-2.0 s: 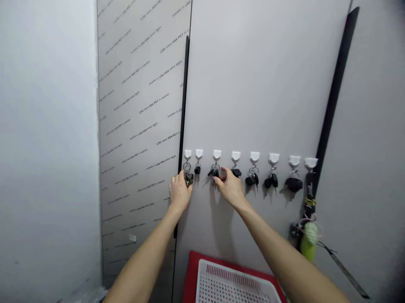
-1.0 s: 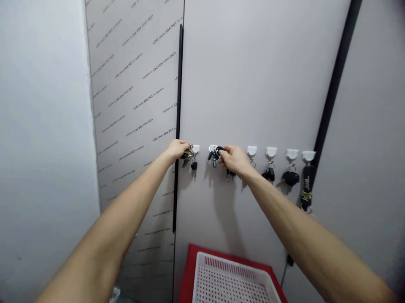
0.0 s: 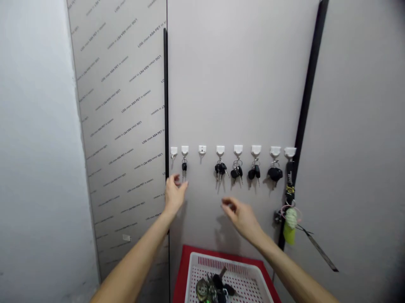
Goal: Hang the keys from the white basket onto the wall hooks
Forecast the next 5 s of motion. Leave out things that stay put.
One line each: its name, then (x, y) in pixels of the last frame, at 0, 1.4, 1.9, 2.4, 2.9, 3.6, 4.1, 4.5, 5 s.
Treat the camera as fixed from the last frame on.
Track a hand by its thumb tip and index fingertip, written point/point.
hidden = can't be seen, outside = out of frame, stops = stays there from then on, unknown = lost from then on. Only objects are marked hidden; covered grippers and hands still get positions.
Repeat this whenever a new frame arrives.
small black-headed key on ring: (184, 167) (220, 262) hidden hidden hidden hidden hidden hidden hidden
bunch of slim black-headed keys: (220, 170) (244, 289) (253, 296) (253, 296) (253, 296) hidden hidden hidden hidden
black keys on linked rings: (237, 173) (237, 173) (237, 172) (236, 164) (242, 167) (251, 205) (216, 274) (223, 298) hidden
bunch of black-headed keys: (254, 173) (254, 173) (256, 172) (249, 168) (243, 223) hidden hidden hidden hidden
keys with large black fob: (275, 173) (275, 173) (275, 173) (275, 173) (275, 173) (275, 173) (287, 165) (272, 166) (240, 239)
black strap keychain with green charms: (290, 214) (290, 214) (290, 214) (290, 214) (290, 214) (290, 214) (295, 212) (305, 222) (259, 275)
left hand: (186, 183)/(180, 177) (218, 267)/(221, 266) (244, 178)/(236, 171) (241, 166)/(243, 167) (242, 153)/(241, 157) (248, 185)/(246, 194) (222, 272)/(223, 284) (215, 290)/(220, 295) (240, 161)/(241, 147)
right hand: (225, 207)/(219, 205) (252, 286)/(245, 287) (259, 175)/(260, 169) (255, 170)/(250, 169) (251, 227)/(244, 225) (284, 194)/(284, 186) (284, 164)/(286, 172) (273, 165)/(277, 174) (240, 242)/(242, 248)

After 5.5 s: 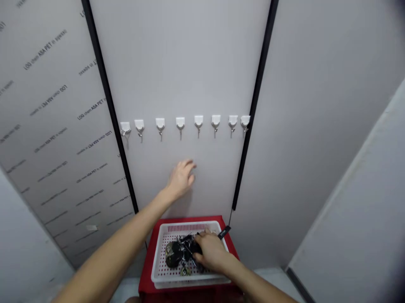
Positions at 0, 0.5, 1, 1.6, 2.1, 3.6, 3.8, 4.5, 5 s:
keys with large black fob: (196, 245) hidden hidden hidden (190, 251) (188, 223) (198, 211) (233, 172) (248, 133)
left hand: (192, 176)/(196, 168) (181, 154)/(188, 175) (193, 153)/(199, 178) (184, 245)/(188, 241) (180, 247)/(188, 243) (186, 223)/(191, 221) (193, 215)/(195, 211) (233, 175)/(227, 173) (248, 136)/(244, 137)
right hand: (197, 255)/(197, 248) (217, 151)/(214, 174) (217, 151)/(215, 175) (206, 249)/(209, 249) (194, 257)/(189, 246) (194, 215)/(193, 220) (203, 208)/(203, 211) (237, 164)/(235, 166) (255, 129)/(250, 128)

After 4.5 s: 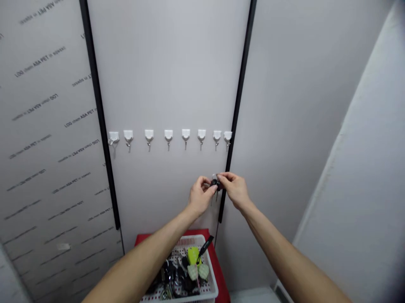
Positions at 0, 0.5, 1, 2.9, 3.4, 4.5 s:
black keys on linked rings: hidden hidden hidden (192, 226) (213, 185) (216, 160)
keys with large black fob: (215, 183) (228, 148) (228, 155) stops
left hand: (214, 187)/(210, 185) (228, 150)/(225, 151) (216, 175)/(214, 173) unknown
right hand: (218, 176)/(217, 178) (234, 144)/(231, 144) (234, 155)/(232, 152) (207, 214)/(202, 212) (224, 171)/(220, 169) (206, 187)/(201, 184)

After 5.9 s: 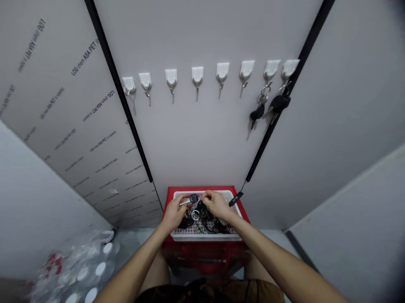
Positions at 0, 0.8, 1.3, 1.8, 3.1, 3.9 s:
black keys with silver clasp: (192, 200) (202, 207) (198, 202) (199, 201) (245, 100) (237, 120)
left hand: (187, 205)/(191, 197) (201, 202)/(202, 204) (195, 199)/(195, 199) (196, 199)/(197, 200) (248, 106)/(248, 111) (195, 194)/(197, 190)
right hand: (203, 200)/(202, 203) (208, 195)/(207, 200) (203, 211)/(199, 196) (206, 207)/(199, 196) (253, 87)/(260, 81) (217, 188)/(212, 185)

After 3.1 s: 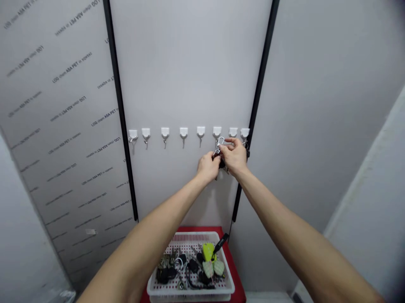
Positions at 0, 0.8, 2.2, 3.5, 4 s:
black keys with silver clasp: (218, 151) (215, 164) stops
black strap keychain with green charms: (211, 263) (211, 263) (212, 251) (182, 221) (179, 222)
left hand: (218, 158)/(220, 160) (179, 234)/(182, 230) (210, 242)/(213, 246) (178, 213)/(179, 216) (174, 213)/(174, 216)
right hand: (220, 146)/(224, 142) (200, 228)/(196, 225) (215, 228)/(220, 213) (193, 250)/(191, 244) (189, 263)/(184, 251)

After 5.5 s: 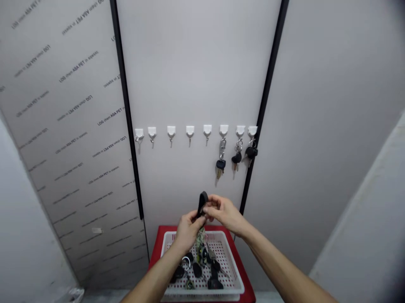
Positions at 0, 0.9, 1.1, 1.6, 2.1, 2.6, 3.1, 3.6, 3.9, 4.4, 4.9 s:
bunch of slim black-headed keys: (213, 265) (213, 265) (213, 265) hidden hidden hidden (213, 256) (201, 249) (197, 243) (194, 221) (187, 148)
black strap keychain with green charms: (201, 233) (204, 186) stops
left hand: (207, 218)/(210, 215) (209, 160)/(208, 162) (200, 179)/(198, 170) (192, 263)/(196, 253) (209, 263)/(205, 245) (217, 258)/(215, 250) (208, 249)/(205, 247) (201, 237)/(198, 237) (198, 233)/(197, 233) (195, 215)/(193, 213) (184, 144)/(182, 145)
right hand: (205, 209)/(203, 206) (207, 146)/(207, 143) (214, 161)/(215, 153) (207, 259)/(207, 253) (212, 260)/(208, 251) (214, 253)/(209, 246) (210, 246)/(206, 242) (205, 251)/(204, 252) (200, 239)/(199, 239) (200, 211)/(198, 215) (192, 140)/(190, 144)

